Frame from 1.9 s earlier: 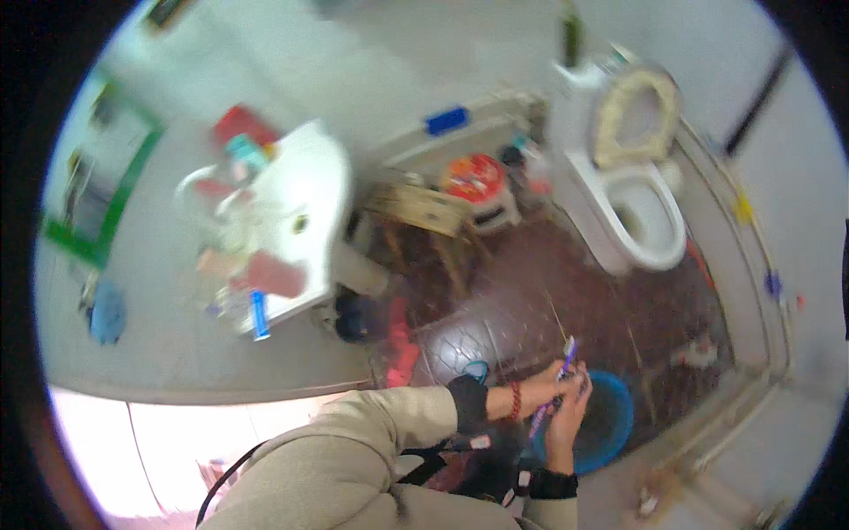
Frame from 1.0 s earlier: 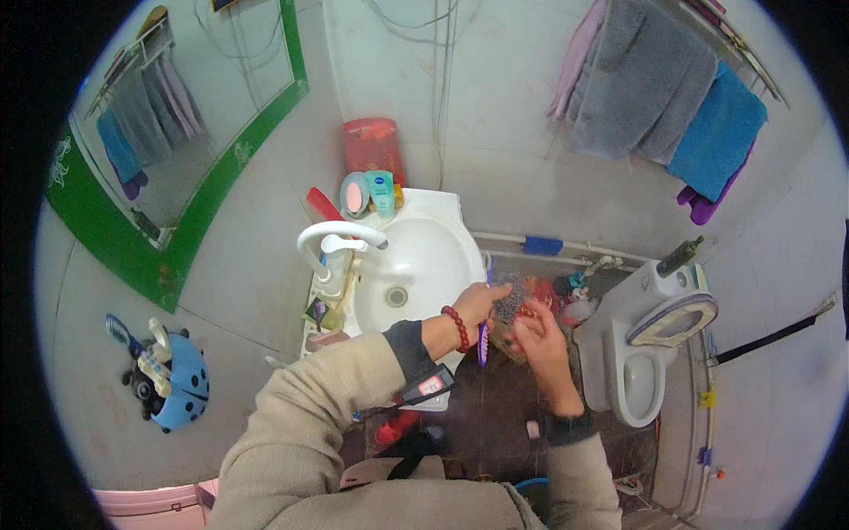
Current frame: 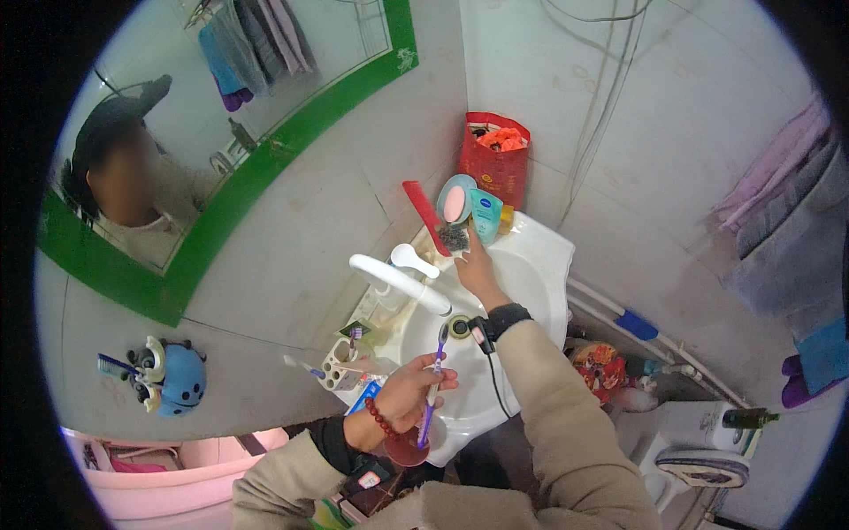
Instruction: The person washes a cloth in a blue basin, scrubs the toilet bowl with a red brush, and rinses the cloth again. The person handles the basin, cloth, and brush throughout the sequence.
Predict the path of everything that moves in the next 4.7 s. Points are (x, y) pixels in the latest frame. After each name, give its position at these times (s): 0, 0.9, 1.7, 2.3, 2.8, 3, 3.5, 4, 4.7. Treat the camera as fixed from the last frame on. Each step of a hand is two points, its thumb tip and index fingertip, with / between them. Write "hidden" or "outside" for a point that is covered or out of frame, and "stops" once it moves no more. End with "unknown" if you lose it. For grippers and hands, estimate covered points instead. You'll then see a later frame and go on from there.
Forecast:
purple toothbrush: (432, 390) (563, 256) (557, 261) hidden hidden hidden hidden hidden hidden
left hand: (442, 376)/(446, 361) (459, 334)/(454, 322) (479, 366)/(493, 347) outside outside (493, 529)/(490, 523) (489, 527)/(483, 526) (507, 529)/(495, 528) outside
right hand: (456, 257)/(470, 228) (571, 279)/(567, 269) (588, 384)/(600, 367) outside outside outside (479, 524)/outside outside/(498, 528) outside

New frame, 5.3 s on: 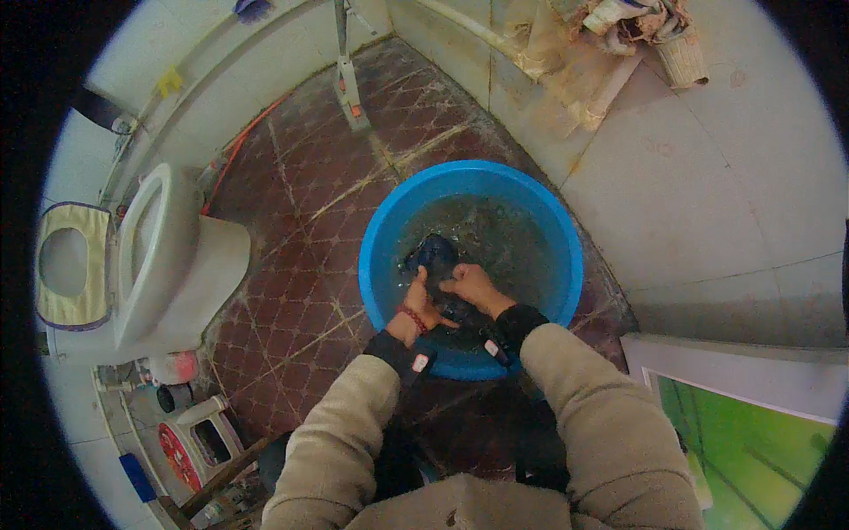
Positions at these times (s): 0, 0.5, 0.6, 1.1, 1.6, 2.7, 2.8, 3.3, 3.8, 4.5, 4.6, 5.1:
navy and yellow cloth: (435, 265) (445, 267) (452, 281) (452, 291) (421, 281) (442, 279) (451, 270) (467, 218) (457, 269) (470, 250) (470, 241) (470, 239)
left hand: (424, 267)/(436, 273) (449, 276)/(450, 271) (440, 256)/(460, 259) (432, 271)/(442, 273) (415, 258)/(434, 255) (417, 274)/(420, 256) (402, 259)/(405, 232) (360, 206)/(352, 190) (435, 320)/(438, 312) (483, 275)/(460, 202) (483, 265)/(457, 200) (440, 245)/(441, 218)
right hand: (443, 291)/(451, 280) (426, 262)/(433, 259) (454, 244)/(461, 245) (482, 290)/(468, 267) (413, 291)/(413, 280) (471, 278)/(470, 266) (476, 245)/(480, 241) (511, 170)/(515, 161) (501, 300)/(488, 289) (461, 240)/(449, 219) (461, 235)/(448, 213) (521, 258)/(514, 229)

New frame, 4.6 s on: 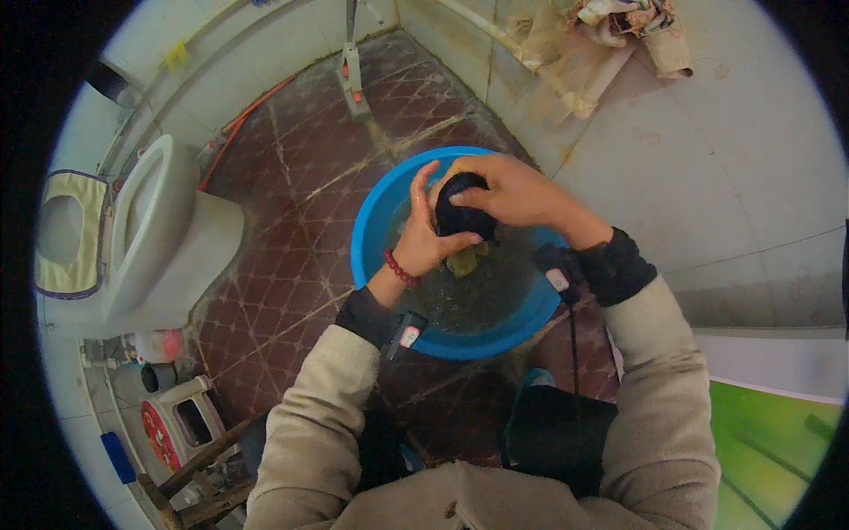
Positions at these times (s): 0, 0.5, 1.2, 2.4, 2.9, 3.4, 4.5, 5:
navy and yellow cloth: (464, 212) (462, 218) (451, 208) (452, 232) (441, 231) (456, 234) (438, 243) (447, 255)
left hand: (475, 238)/(453, 176) (433, 223)/(435, 198) (456, 244)/(423, 171) (470, 249)/(473, 231) (459, 236)/(459, 232) (462, 250)/(487, 238) (456, 246)/(454, 248) (448, 269)/(430, 242)
right hand: (456, 204)/(445, 184) (512, 238)/(506, 211) (471, 215)/(455, 183) (439, 229)/(431, 211) (423, 225)/(426, 208) (441, 210)/(412, 170) (422, 205)/(416, 207) (486, 209)/(482, 193)

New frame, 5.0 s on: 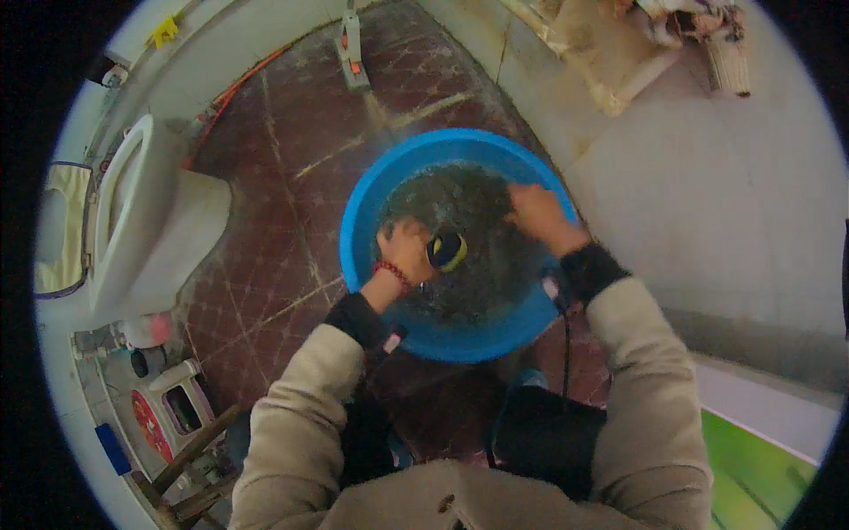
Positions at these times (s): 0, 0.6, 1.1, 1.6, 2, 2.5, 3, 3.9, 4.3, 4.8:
navy and yellow cloth: (444, 249) (351, 224) (300, 276) (72, 411) hidden hidden hidden hidden hidden hidden
blue plastic basin: (460, 245) (458, 245) (448, 271) (122, 374) hidden hidden hidden hidden (51, 257) hidden
left hand: (444, 265)/(427, 233) (373, 227)/(366, 226) (330, 274)/(324, 267) unknown
right hand: (490, 202)/(486, 183) (564, 254)/(574, 249) (598, 250)/(605, 247) (493, 74)/(512, 79) unknown

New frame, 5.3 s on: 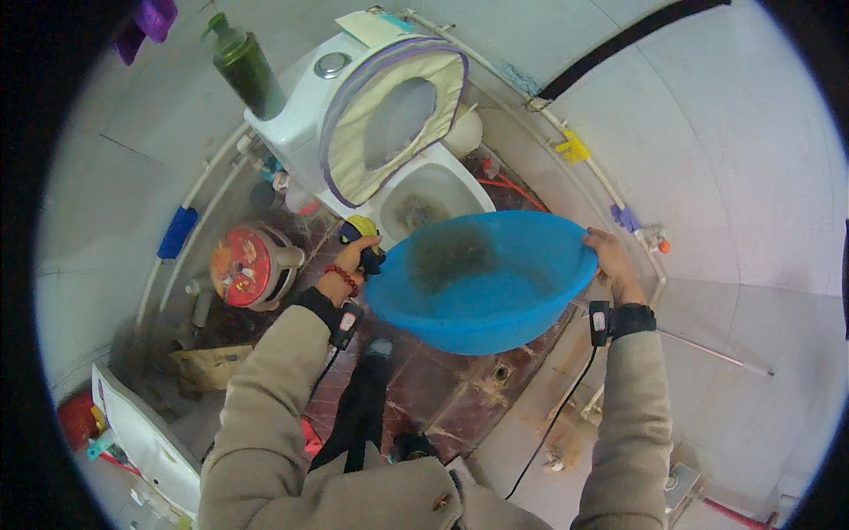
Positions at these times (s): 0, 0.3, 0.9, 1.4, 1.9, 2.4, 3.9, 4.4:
navy and yellow cloth: (359, 237) (367, 247) (378, 250) (400, 297) (444, 367) (467, 409) (481, 427) (480, 426)
blue plastic basin: (478, 280) (482, 258) (491, 245) (495, 333) (464, 395) (480, 388) stops
left hand: (378, 238)/(377, 241) (382, 245)/(382, 248) (392, 255)/(396, 254) (418, 308)/(420, 302) (452, 381)/(449, 373) (471, 421)/(466, 414) (488, 430)/(479, 431) (483, 431)/(477, 431)
right hand: (586, 239)/(583, 236) (565, 181)/(566, 188) (560, 162)/(560, 153) (562, 368)/(571, 355) (474, 440)/(478, 435) (497, 441)/(503, 441) (548, 462)/(559, 453) (547, 462)/(558, 454)

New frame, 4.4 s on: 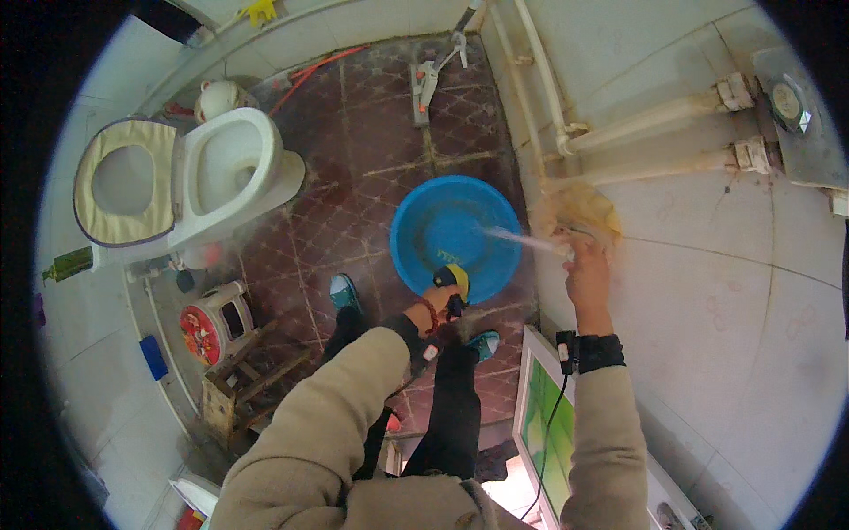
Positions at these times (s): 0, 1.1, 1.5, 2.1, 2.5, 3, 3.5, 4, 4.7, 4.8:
navy and yellow cloth: (452, 282) (457, 289) (457, 288) (454, 289) (462, 292) (454, 305) (468, 283) (447, 257) hidden hidden
left hand: (459, 285)/(458, 291) (460, 293)/(460, 296) (459, 290)/(462, 292) (455, 288)/(458, 290) (462, 293)/(465, 293) (426, 297)/(429, 297) (412, 290)/(418, 285) (365, 279)/(370, 277) (224, 249)/(221, 252) (225, 247)/(221, 250)
right hand: (572, 266)/(573, 240) (574, 266)/(571, 241) (573, 266)/(571, 242) (572, 269)/(571, 243) (485, 310)/(494, 298) (500, 323)/(498, 316) (489, 293)/(491, 286) (490, 310)/(491, 305) (360, 225)/(364, 221) (363, 222)/(367, 219)

